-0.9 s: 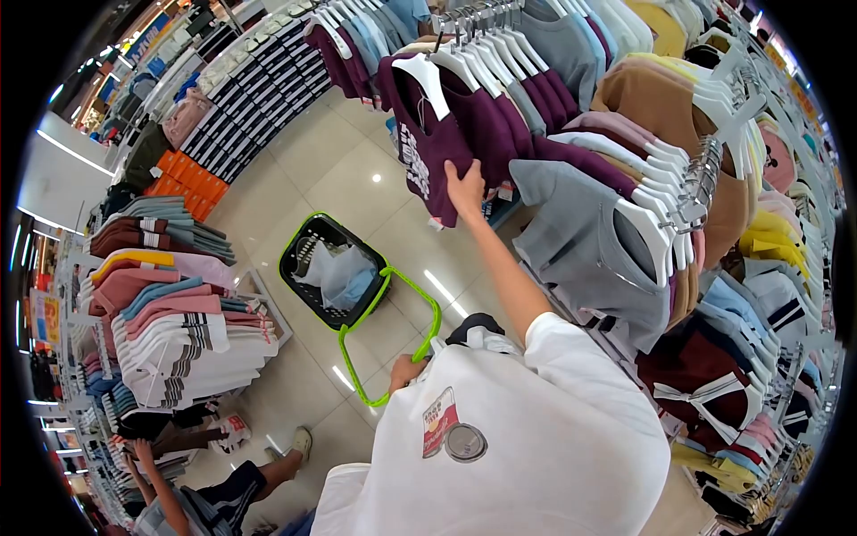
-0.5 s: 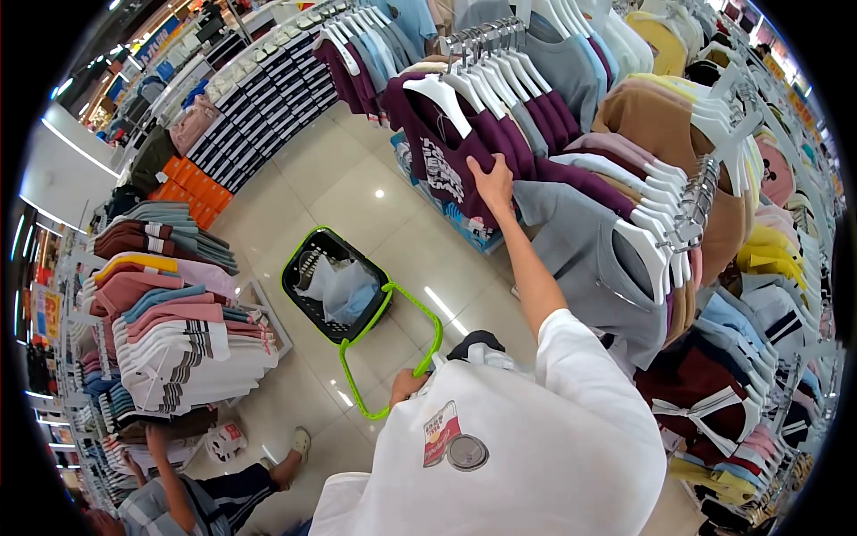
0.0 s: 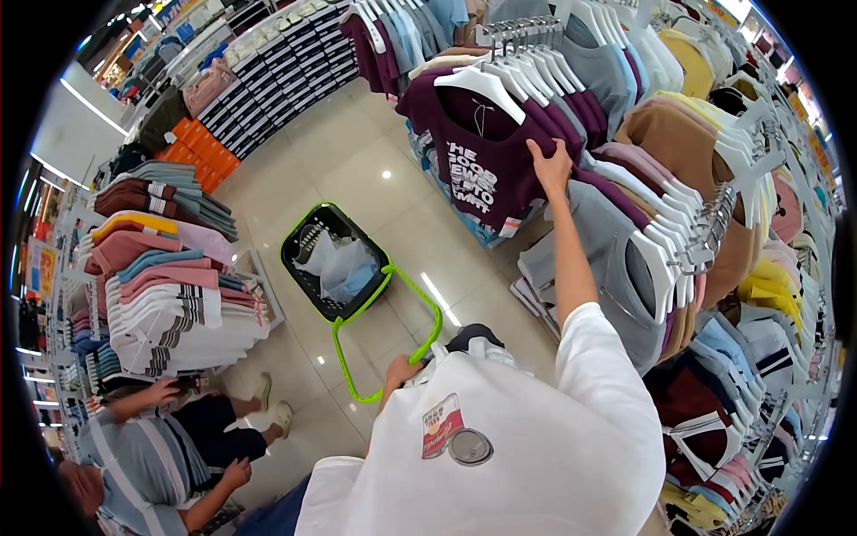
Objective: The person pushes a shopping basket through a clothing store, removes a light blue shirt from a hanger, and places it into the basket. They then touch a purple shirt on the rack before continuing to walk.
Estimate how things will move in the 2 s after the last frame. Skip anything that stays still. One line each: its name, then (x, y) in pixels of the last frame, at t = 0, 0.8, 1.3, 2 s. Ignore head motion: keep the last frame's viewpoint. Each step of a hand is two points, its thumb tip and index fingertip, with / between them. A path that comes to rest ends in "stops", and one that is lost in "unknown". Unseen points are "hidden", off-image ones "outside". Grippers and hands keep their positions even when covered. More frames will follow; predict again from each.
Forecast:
black shopping basket with green handle: (335, 263) (344, 258) (354, 275) (378, 346)
left hand: (422, 364)/(413, 365) (423, 349)/(411, 351) (437, 379)/(430, 382) (458, 420)/(449, 422)
right hand: (531, 141)/(553, 140) (429, 332)/(422, 320) (461, 344)/(462, 336) (495, 369)/(494, 363)

